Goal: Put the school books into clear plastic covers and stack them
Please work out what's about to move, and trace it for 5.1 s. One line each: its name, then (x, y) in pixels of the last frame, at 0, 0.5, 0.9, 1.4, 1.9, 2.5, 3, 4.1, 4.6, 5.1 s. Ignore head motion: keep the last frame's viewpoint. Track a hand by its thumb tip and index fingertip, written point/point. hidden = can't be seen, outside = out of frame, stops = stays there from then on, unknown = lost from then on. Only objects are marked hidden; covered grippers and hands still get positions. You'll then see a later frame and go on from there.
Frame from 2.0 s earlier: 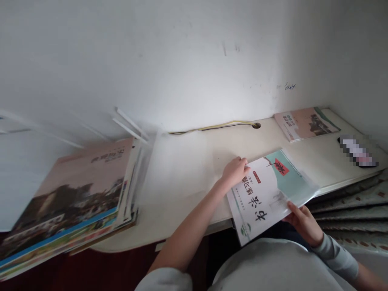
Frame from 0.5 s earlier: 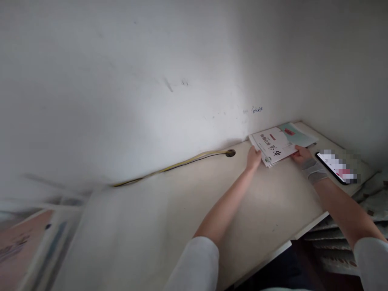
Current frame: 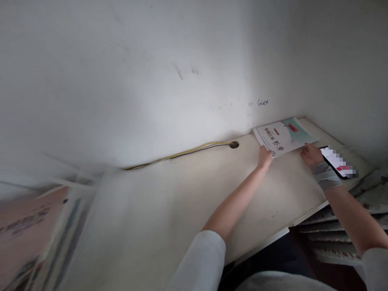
white and teal calligraphy book: (285, 136) (282, 144) stops
pink history textbook: (27, 238) (27, 238) (27, 238) (27, 238) (27, 238) (27, 238) (27, 238) outside outside (154, 211)
clear plastic book cover: (130, 222) (130, 222) (130, 222) (132, 234) (37, 288) (178, 237) (203, 208) (205, 217) stops
left hand: (269, 152)/(270, 146) (241, 167)/(240, 156) (180, 234)/(163, 223) (191, 262)/(187, 244) outside outside (218, 258)/(209, 228) outside unknown

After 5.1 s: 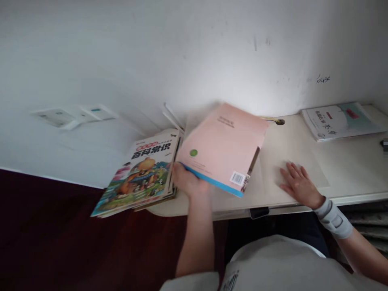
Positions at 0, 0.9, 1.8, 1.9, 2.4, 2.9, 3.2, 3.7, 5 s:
pink history textbook: (223, 148) (243, 160) (261, 157) (263, 158) (252, 161) (254, 158) (247, 158) (245, 159) (253, 160)
clear plastic book cover: (266, 162) (266, 162) (266, 162) (266, 162) (266, 162) (248, 157) (248, 156) (247, 156) (253, 158)
left hand: (184, 163)/(191, 154) (229, 184)/(219, 176) (294, 199)/(287, 167) (287, 193)/(278, 161) (262, 181)/(253, 165) (292, 175)/(298, 171) (274, 180)/(279, 177) (271, 181)/(280, 178) (281, 181)/(288, 178)
right hand: (283, 183)/(281, 170) (259, 190)/(260, 173) (286, 185)/(279, 178) (316, 177)/(310, 171) (303, 182)/(308, 166) (308, 171)/(304, 165) (298, 174)/(303, 163) (297, 173)/(298, 163) (305, 167)/(303, 170)

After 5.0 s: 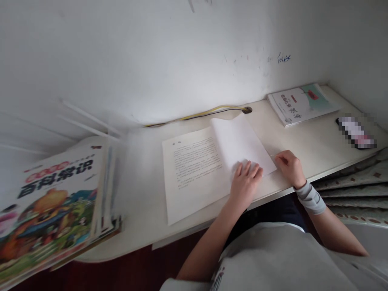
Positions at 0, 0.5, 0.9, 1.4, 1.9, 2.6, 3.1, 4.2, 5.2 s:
pink history textbook: (220, 162) (221, 162) (225, 165) (224, 165) (225, 161) (224, 159) (227, 161) (229, 159) (229, 158)
left hand: (255, 177)/(262, 172) (260, 179)/(265, 175) (266, 185)/(270, 179) (254, 133)/(254, 125) (256, 133)/(257, 124) (245, 168)/(237, 149) (230, 170)/(220, 152) (177, 192)/(169, 180) (179, 193)/(172, 180)
right hand: (277, 158)/(275, 161) (277, 158)/(275, 153) (271, 163)/(269, 151) (272, 162)/(268, 151) (264, 166)/(267, 150) (271, 162)/(271, 148) (269, 168)/(266, 160) (252, 166)/(249, 152) (241, 177)/(238, 154)

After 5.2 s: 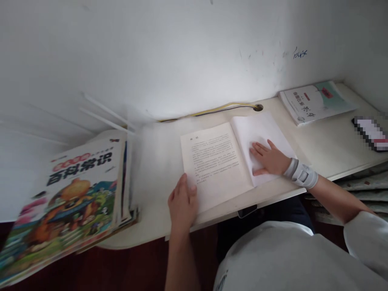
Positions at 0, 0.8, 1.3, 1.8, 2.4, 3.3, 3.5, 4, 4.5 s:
pink history textbook: (240, 155) (245, 153) (245, 153) (245, 152) (217, 159) (223, 159) (227, 155) (228, 153) hidden
clear plastic book cover: (227, 160) (227, 160) (227, 160) (230, 159) (196, 167) (187, 173) (184, 170) (181, 175) (228, 160)
left hand: (192, 187)/(186, 174) (193, 186)/(186, 174) (218, 183)/(206, 169) (263, 179)/(262, 165) (188, 188)/(186, 175) (193, 191)/(188, 176) (195, 191)/(193, 179) (200, 190)/(200, 182) (187, 194)/(193, 185)
right hand: (253, 174)/(249, 151) (261, 169)/(257, 146) (301, 130)/(294, 122) (287, 130)/(272, 131) (240, 145)/(230, 136) (190, 186)/(187, 174) (198, 178)/(193, 167) (191, 174)/(190, 164) unknown

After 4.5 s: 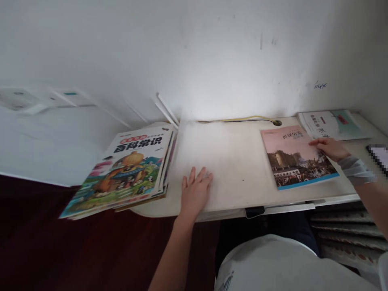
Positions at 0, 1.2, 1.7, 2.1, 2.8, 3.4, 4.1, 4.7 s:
pink history textbook: hidden (292, 161) (291, 159) (291, 159) (299, 155) (298, 155) (286, 162) (283, 162)
clear plastic book cover: (246, 162) (255, 159) (257, 158) (257, 158) (257, 158) (257, 158) (257, 158) (260, 161)
left hand: (208, 183)/(213, 177) (269, 179)/(266, 168) (276, 181)/(273, 169) (276, 181)/(272, 169) (298, 164)/(290, 173) (298, 165)/(294, 167) (251, 178)/(241, 162) (240, 176)/(236, 160)

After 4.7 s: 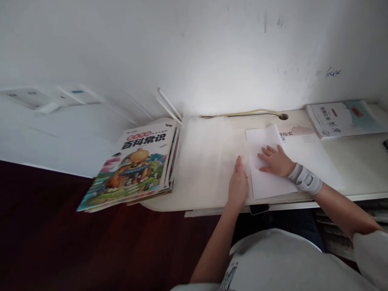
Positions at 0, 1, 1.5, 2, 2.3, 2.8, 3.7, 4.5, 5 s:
clear plastic book cover: (264, 159) (268, 157) (270, 157) (272, 158) (274, 158) (277, 158) (275, 160) (279, 162) (279, 159)
left hand: (243, 172)/(240, 156) (246, 174)/(243, 159) (242, 181)/(243, 170) (245, 179)/(246, 168) (241, 183)/(242, 172) (247, 183)/(249, 173) (246, 182)/(247, 172) (257, 187)/(258, 178) (281, 191)/(288, 179)
right hand: (260, 169)/(258, 155) (262, 200)/(253, 176) (261, 189)/(255, 172) (253, 191)/(250, 173) (254, 185)/(255, 169) (250, 188)/(256, 167) unknown

